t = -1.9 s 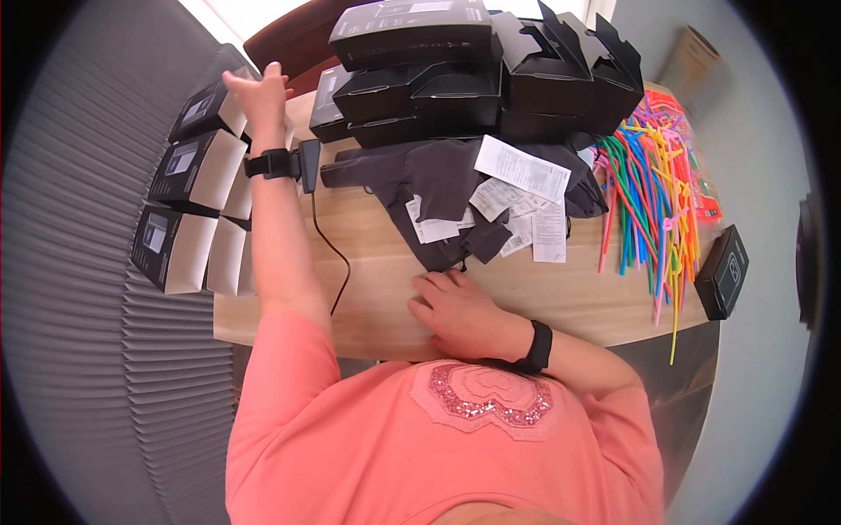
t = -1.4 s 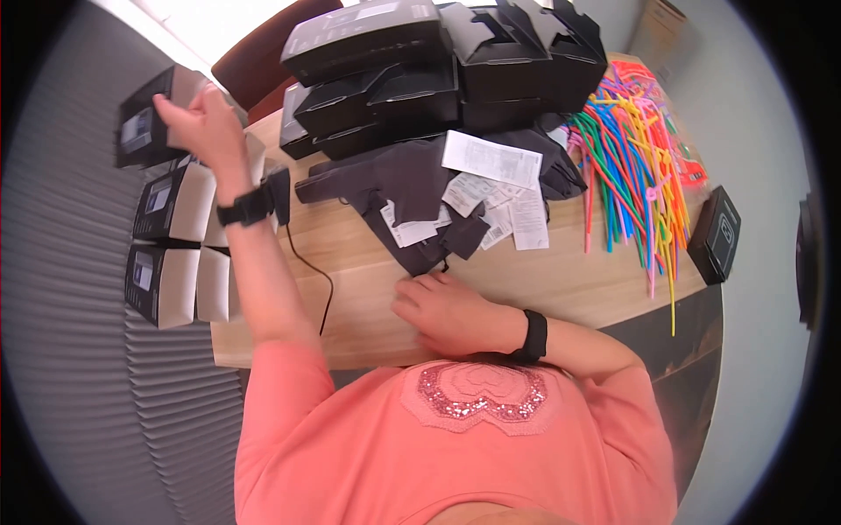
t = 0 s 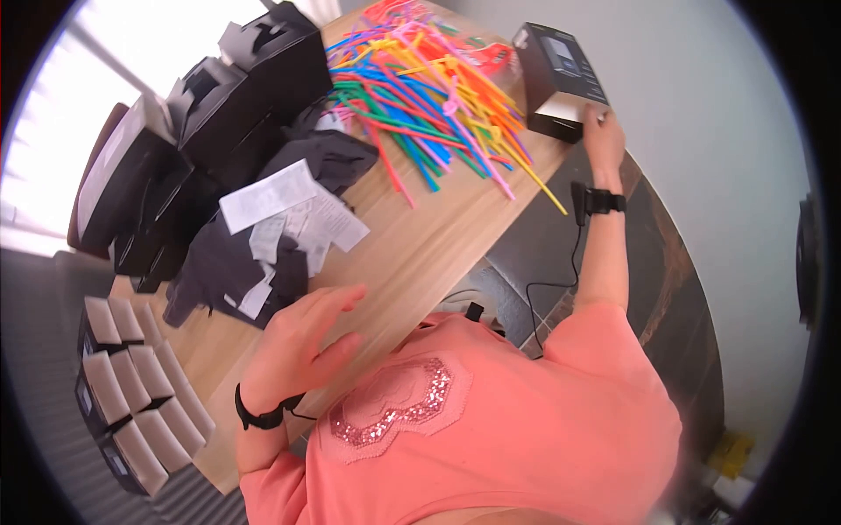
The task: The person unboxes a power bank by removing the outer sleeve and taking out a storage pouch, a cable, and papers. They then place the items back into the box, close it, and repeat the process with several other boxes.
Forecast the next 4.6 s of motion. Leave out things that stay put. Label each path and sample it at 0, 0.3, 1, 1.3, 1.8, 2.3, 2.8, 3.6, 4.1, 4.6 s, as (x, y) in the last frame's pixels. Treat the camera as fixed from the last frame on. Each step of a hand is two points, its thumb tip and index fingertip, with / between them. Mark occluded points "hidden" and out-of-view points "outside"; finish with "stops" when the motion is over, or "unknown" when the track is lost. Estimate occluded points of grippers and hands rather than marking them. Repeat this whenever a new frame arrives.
black printed box sleeve: (560, 71) (558, 67) (371, 58) stops
black box with robot face lid: (553, 126) (553, 126) (553, 126) (549, 86) (536, 68) (295, 382) (276, 392) (271, 382) (269, 371) (281, 369)
left hand: (349, 338)/(365, 287) (329, 342)/(334, 296) (301, 341)/(293, 298) (295, 337)/(288, 296) (275, 349)/(265, 311) (316, 426)/(241, 361) (253, 449)/(215, 407) (217, 396)/(209, 388) (212, 363)/(205, 355) (220, 398)/(207, 369)
right hand: (590, 107)/(599, 115) (600, 99)/(601, 104) (447, 61)/(461, 45) (536, 107)/(572, 95) (584, 118)/(592, 87) (341, 389)/(274, 372) (345, 384)/(274, 333) (298, 355)/(270, 347) (305, 373)/(276, 373) (220, 281)/(182, 272)

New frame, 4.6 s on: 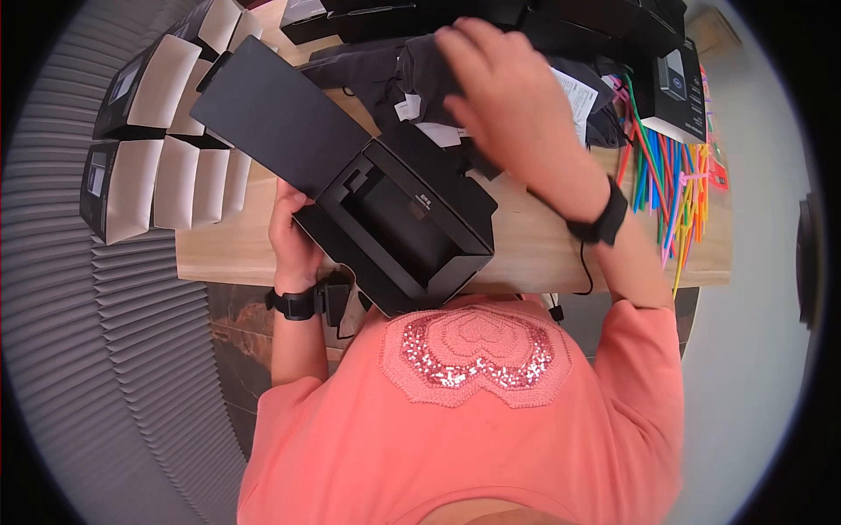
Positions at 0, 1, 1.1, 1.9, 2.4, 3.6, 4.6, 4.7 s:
black box with robot face lid: (399, 222) (435, 253) (435, 253) (435, 253) (435, 253) (389, 219) (412, 226) (412, 225)
dark gray drawstring pouch: (434, 79) (349, 156) (363, 156) (381, 192) (378, 208) (374, 201) (407, 236) (407, 236)
white folded instruction leaflet: (577, 94) (577, 94) (577, 94) (577, 94) (577, 94) (577, 94) (577, 94) (530, 99)
left hand: (299, 194)/(307, 152) (313, 187)/(382, 112) (368, 207)/(384, 125) (404, 213)/(403, 140) (357, 211)/(373, 147) (311, 203)/(319, 222) (314, 193)/(321, 210) (314, 192)/(321, 210)
right hand: (460, 94)/(449, 45) (407, 250)/(403, 129) (414, 198)/(455, 59) (447, 171)/(458, 160) (415, 229)/(405, 195) (398, 235)/(395, 231) (508, 199)/(498, 167) (565, 150)/(558, 116)

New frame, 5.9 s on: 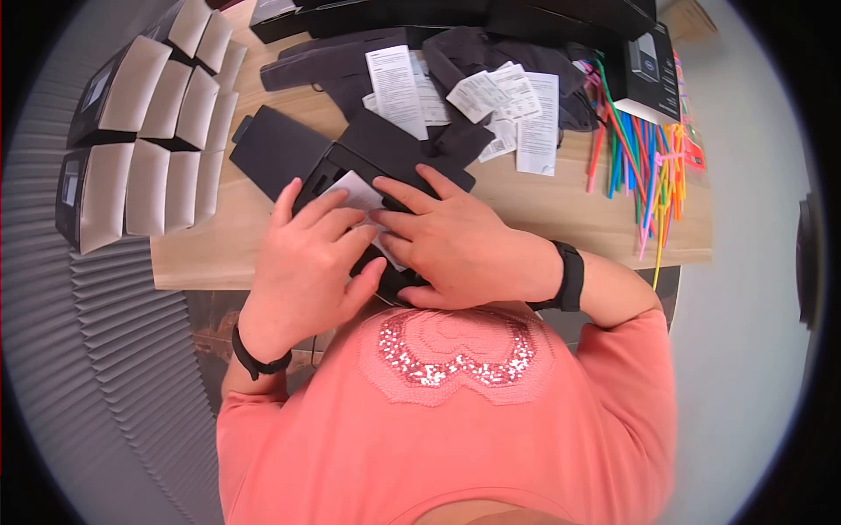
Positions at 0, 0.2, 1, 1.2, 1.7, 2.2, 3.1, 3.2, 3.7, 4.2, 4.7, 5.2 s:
black box with robot face lid: (378, 203) (381, 203) (387, 216) (391, 221) (378, 213) (383, 209) (387, 208) (389, 209) (393, 210) (391, 212) (399, 218) (396, 217)
white folded instruction leaflet: (365, 210) (366, 209) (386, 228) (385, 233) (359, 209) (359, 209) (379, 199) (379, 199) (379, 199) hidden hidden hidden
small white barcode card: (476, 97) (476, 97) (472, 86) (400, 195) (376, 231) (378, 223) (396, 212) (396, 212) (396, 212) (396, 212) hidden hidden
left hand: (369, 257)/(368, 236) (383, 254)/(377, 218) (374, 257)/(371, 223) (387, 254)/(364, 235) (359, 273)/(349, 232) (374, 270)/(356, 238) (321, 211)/(266, 187) (322, 210)/(266, 185) (326, 206)/(286, 176) (322, 207)/(268, 193) (402, 265)/(373, 217) (411, 273)/(381, 218)
right hand: (411, 289)/(394, 239) (419, 297)/(413, 254) (506, 102)/(494, 85) (428, 191)/(417, 142) (395, 233)/(396, 228) (410, 295)/(414, 267) (438, 278)/(443, 258) (451, 281)/(462, 257) (471, 288)/(487, 243) (446, 253)/(442, 211) (488, 264)/(473, 206) (482, 252)/(473, 224)

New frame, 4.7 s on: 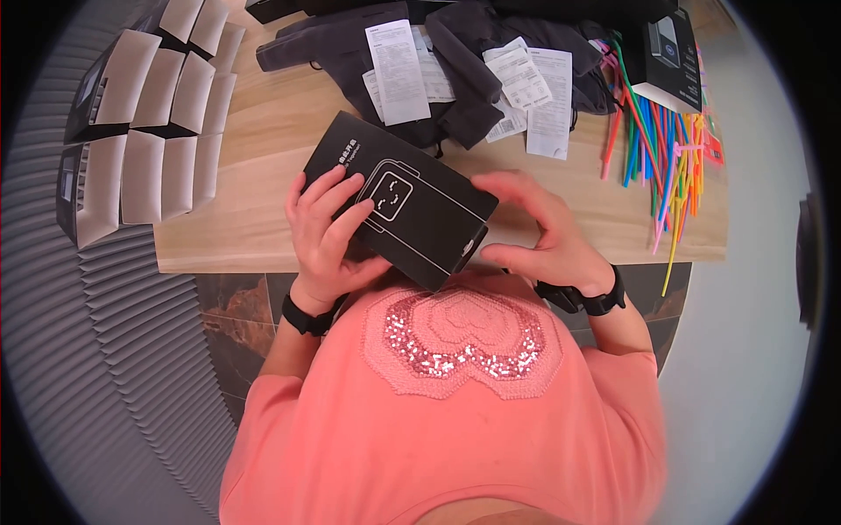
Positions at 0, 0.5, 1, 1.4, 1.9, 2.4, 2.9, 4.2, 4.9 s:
black box with robot face lid: (398, 201) (397, 200) (404, 202) (404, 208) (403, 210) (405, 211) (410, 212) (500, 174) (512, 203)
black printed box sleeve: (173, 16) (173, 16) (173, 16) (173, 16) (173, 16) (173, 16) (182, 14) (195, 145) (323, 176)
left hand: (400, 251)/(367, 201) (409, 260)/(376, 202) (382, 242)/(353, 189) (330, 202)/(307, 200) (193, 141)/(164, 128) (108, 69)/(89, 72) outside (148, 200)/(166, 146) (325, 244)/(357, 128)
right hand: (490, 254)/(476, 191) (485, 239)/(475, 210) (468, 273)/(473, 245) (464, 280)/(462, 212) (462, 276)/(459, 198) (465, 276)/(461, 199) (467, 275)/(461, 199) (543, 263)/(574, 178) (556, 273)/(581, 199)

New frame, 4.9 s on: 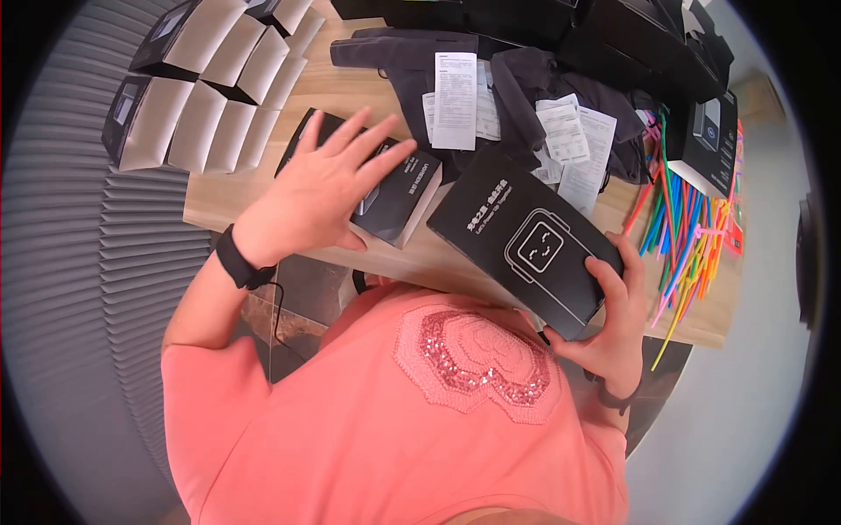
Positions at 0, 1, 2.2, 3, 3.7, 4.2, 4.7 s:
black box with robot face lid: (530, 245) (493, 259) (365, 221) (339, 188) outside outside outside
black printed box sleeve: (365, 177) (353, 208) (357, 217) (332, 185) outside outside outside
left hand: (351, 239)/(408, 142) (391, 260)/(418, 171) (325, 193)/(307, 150) (332, 227)/(310, 193) outside outside outside
right hand: (554, 320)/(592, 256) (537, 326)/(541, 262) (434, 258)/(382, 207) (395, 258)/(342, 209) (423, 242)/(407, 212) (427, 249)/(408, 213) (428, 242)/(414, 215)

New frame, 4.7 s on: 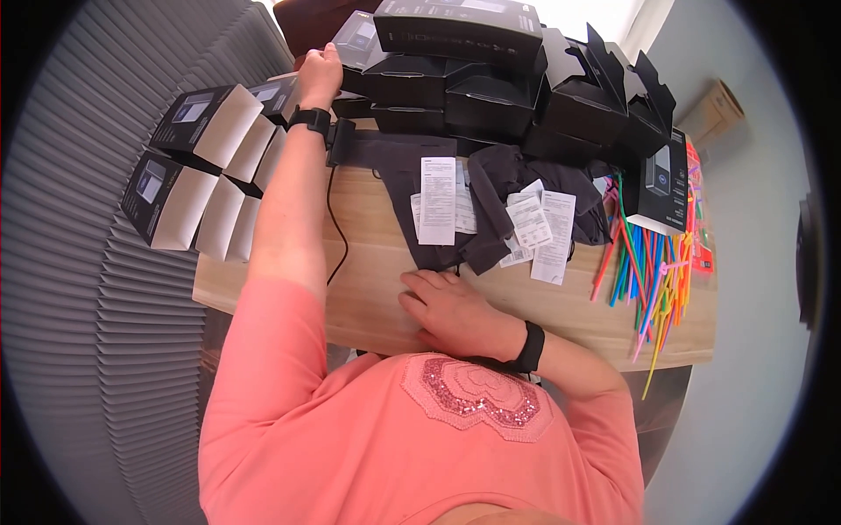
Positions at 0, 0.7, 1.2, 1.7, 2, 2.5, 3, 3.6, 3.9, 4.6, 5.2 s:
black box with robot face lid: (355, 55) (350, 73) stops
black printed box sleeve: (273, 97) (267, 101) (275, 93) (274, 43) outside (483, 12) (475, 5) (475, 5) (475, 5) (475, 5) hidden
black box with open flaps: (645, 108) (645, 108) (645, 108) (645, 108) (645, 108) (645, 108) (645, 108) (641, 105) (668, 103) (404, 291) (385, 287)
left hand: (329, 42)/(328, 54) (316, 85)/(310, 79) (300, 106)/(293, 97) (294, 44)/(280, 28) outside (458, 39)/(493, 12) (439, 116)/(469, 88) (413, 199)/(430, 174) (412, 198)/(428, 175) (278, 248)/(286, 198) (329, 224)/(321, 206)
right hand: (426, 323)/(413, 302) (427, 324)/(416, 304) (429, 320)/(420, 306) (429, 319)/(419, 306) (430, 319)/(420, 304) (430, 330)/(415, 301) (675, 199)/(690, 183) (665, 104)/(670, 119) (699, 111)/(694, 128) (491, 316)/(488, 293) (472, 275)/(488, 252)

